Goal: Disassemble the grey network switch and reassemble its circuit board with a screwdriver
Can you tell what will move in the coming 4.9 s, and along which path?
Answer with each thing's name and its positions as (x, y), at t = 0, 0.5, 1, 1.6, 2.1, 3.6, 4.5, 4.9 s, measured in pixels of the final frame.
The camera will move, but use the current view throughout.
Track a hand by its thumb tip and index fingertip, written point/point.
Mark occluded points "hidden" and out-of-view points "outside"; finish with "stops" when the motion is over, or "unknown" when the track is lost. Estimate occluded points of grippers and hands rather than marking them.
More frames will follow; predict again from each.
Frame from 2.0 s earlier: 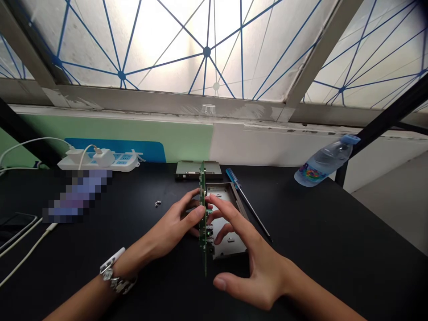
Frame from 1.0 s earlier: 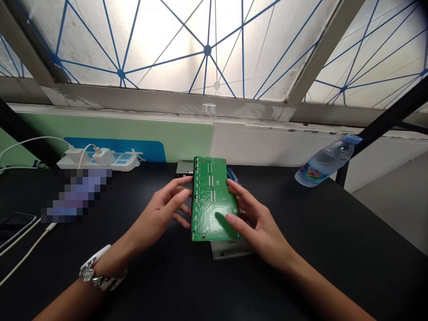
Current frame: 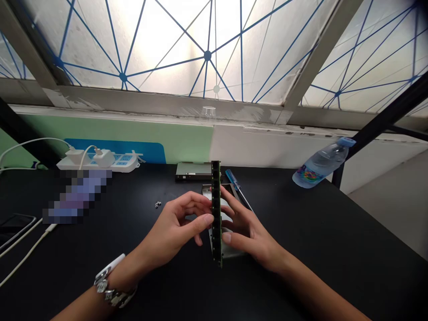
green circuit board: (216, 213) (222, 209) (216, 204) (215, 202) (220, 193) (224, 189) (221, 195) (219, 196)
left hand: (215, 214)/(213, 208) (206, 200)/(208, 192) (199, 198)/(204, 194) (202, 203)/(200, 197) (220, 225)/(213, 203) (215, 218)/(210, 198) (205, 207)/(210, 209) (199, 205)/(199, 218)
right hand: (225, 236)/(218, 185) (229, 234)/(211, 195) (234, 218)/(217, 194) (230, 212)/(221, 190) (234, 205)/(232, 186) (232, 207)/(230, 187) (229, 207)/(227, 187) (230, 207)/(227, 188)

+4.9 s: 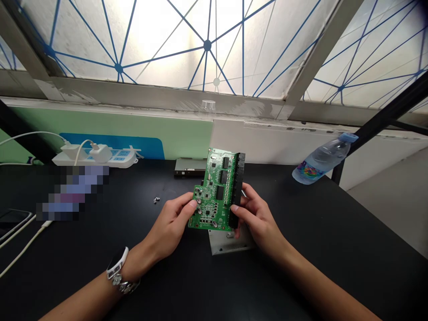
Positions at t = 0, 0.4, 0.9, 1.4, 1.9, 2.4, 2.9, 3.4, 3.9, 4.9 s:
green circuit board: (219, 192) (219, 192) (219, 192) (215, 194) (210, 200) (209, 201) (208, 202) (207, 203) (209, 205) (212, 211)
left hand: (197, 201)/(198, 213) (198, 198)/(199, 215) (201, 199)/(201, 215) (196, 196)/(204, 195) (208, 203)/(201, 200) (206, 201)/(199, 203) (207, 203)/(199, 204) (208, 204)/(201, 205) (208, 208)/(204, 203) (209, 204)/(211, 191)
right hand: (230, 203)/(226, 184) (232, 203)/(227, 184) (231, 203)/(228, 184) (225, 205)/(224, 184) (221, 215)/(218, 187) (221, 214)/(217, 187) (219, 213)/(216, 186) (220, 215)/(215, 187) (221, 213)/(216, 187) (216, 221)/(215, 194)

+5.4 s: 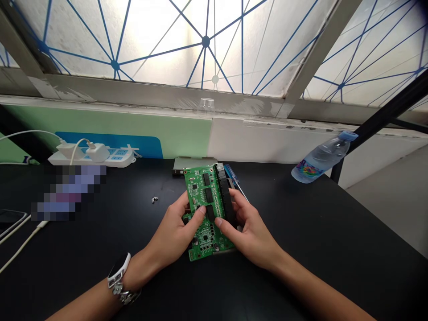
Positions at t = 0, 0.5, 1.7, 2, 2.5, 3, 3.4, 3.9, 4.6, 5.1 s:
green circuit board: (210, 210) (212, 204) (215, 207) (215, 208) (221, 213) (220, 191) (216, 193) (217, 202) (218, 201) (222, 203)
left hand: (207, 205)/(210, 190) (198, 198)/(202, 187) (211, 210)/(207, 182) (207, 212)/(211, 181) (205, 218)/(214, 174) (207, 235)/(203, 171) (201, 222)/(202, 175) (199, 214)/(210, 201) (198, 213)/(209, 200) (196, 220)/(206, 195)
right hand: (214, 221)/(213, 193) (223, 203)/(226, 180) (218, 211)/(216, 180) (217, 214)/(215, 181) (219, 225)/(207, 204) (246, 194)/(218, 225) (226, 206)/(224, 217) (228, 198)/(222, 211) (227, 212)/(223, 216) (226, 205)/(225, 204)

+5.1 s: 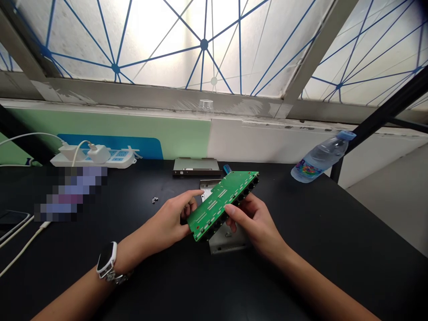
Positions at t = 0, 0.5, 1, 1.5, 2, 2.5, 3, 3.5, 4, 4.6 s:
green circuit board: (221, 203) (223, 203) (215, 189) (216, 207) (214, 208) (201, 203) (197, 195) (196, 195) (197, 197) (202, 198)
left hand: (196, 220)/(206, 196) (200, 219)/(213, 210) (197, 198)/(197, 205) (191, 192)/(198, 191) (204, 212)/(198, 196) (208, 206)/(196, 185) (203, 197)/(190, 179) (205, 196)/(191, 178) (204, 198)/(191, 183) (208, 201)/(199, 181)
right hand: (226, 205)/(225, 204) (230, 214)/(232, 205) (229, 201)/(227, 195) (243, 204)/(227, 191) (220, 252)/(212, 191) (211, 260)/(210, 194) (216, 244)/(214, 247) (212, 248)/(209, 255) (212, 249)/(211, 256) (212, 255)/(211, 263)

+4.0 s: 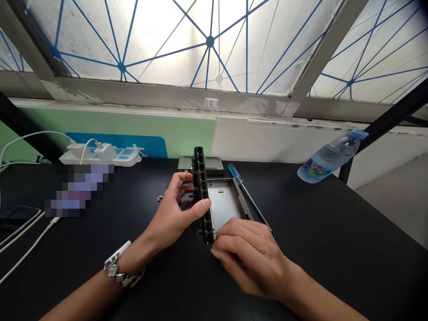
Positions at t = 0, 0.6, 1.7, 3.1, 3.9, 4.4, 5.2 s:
green circuit board: (202, 196) (207, 197) (214, 184) (215, 199) (217, 204) (222, 182) (226, 214)
left hand: (209, 197)/(196, 182) (214, 200)/(204, 180) (219, 183)/(212, 172) (197, 185)/(201, 182) (218, 211)/(222, 184) (207, 188)/(210, 180) (216, 207)/(216, 197)
right hand: (218, 248)/(217, 255) (217, 254)/(216, 262) (225, 231)/(226, 237) (240, 206)/(233, 183) (219, 251)/(236, 206) (238, 214)/(241, 184) (242, 212)/(234, 191)

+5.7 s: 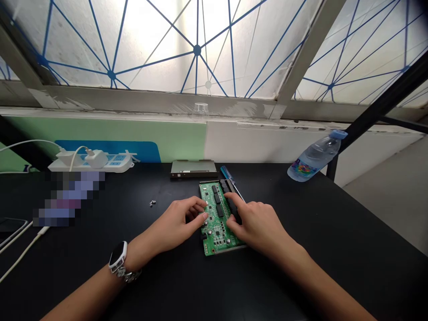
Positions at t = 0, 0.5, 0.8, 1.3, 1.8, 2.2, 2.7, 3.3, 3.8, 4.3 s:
green circuit board: (219, 217) (223, 217) (224, 217) (223, 217) (223, 218) (221, 216) (218, 215) (211, 213) (204, 215) (204, 215)
grey metal switch tray: (226, 239) (226, 239) (223, 218) (223, 218) (221, 217) (220, 217) (217, 216) (212, 214) (207, 215) (207, 215)
left hand: (208, 214)/(209, 210) (209, 215)/(209, 217) (208, 216)/(209, 218) (208, 217)/(208, 218) (194, 205)/(195, 205) (160, 193)/(159, 193) (155, 202)/(153, 204) (181, 198)/(183, 200) (207, 185)/(209, 188) (204, 177)/(205, 180)
right hand: (236, 215)/(227, 197) (241, 216)/(229, 203) (238, 210)/(239, 197) (240, 211)/(237, 203) (244, 224)/(236, 200) (241, 219)/(233, 202) (235, 214)/(233, 200) (229, 214)/(228, 211) (219, 201)/(220, 192) (230, 189)/(237, 191)

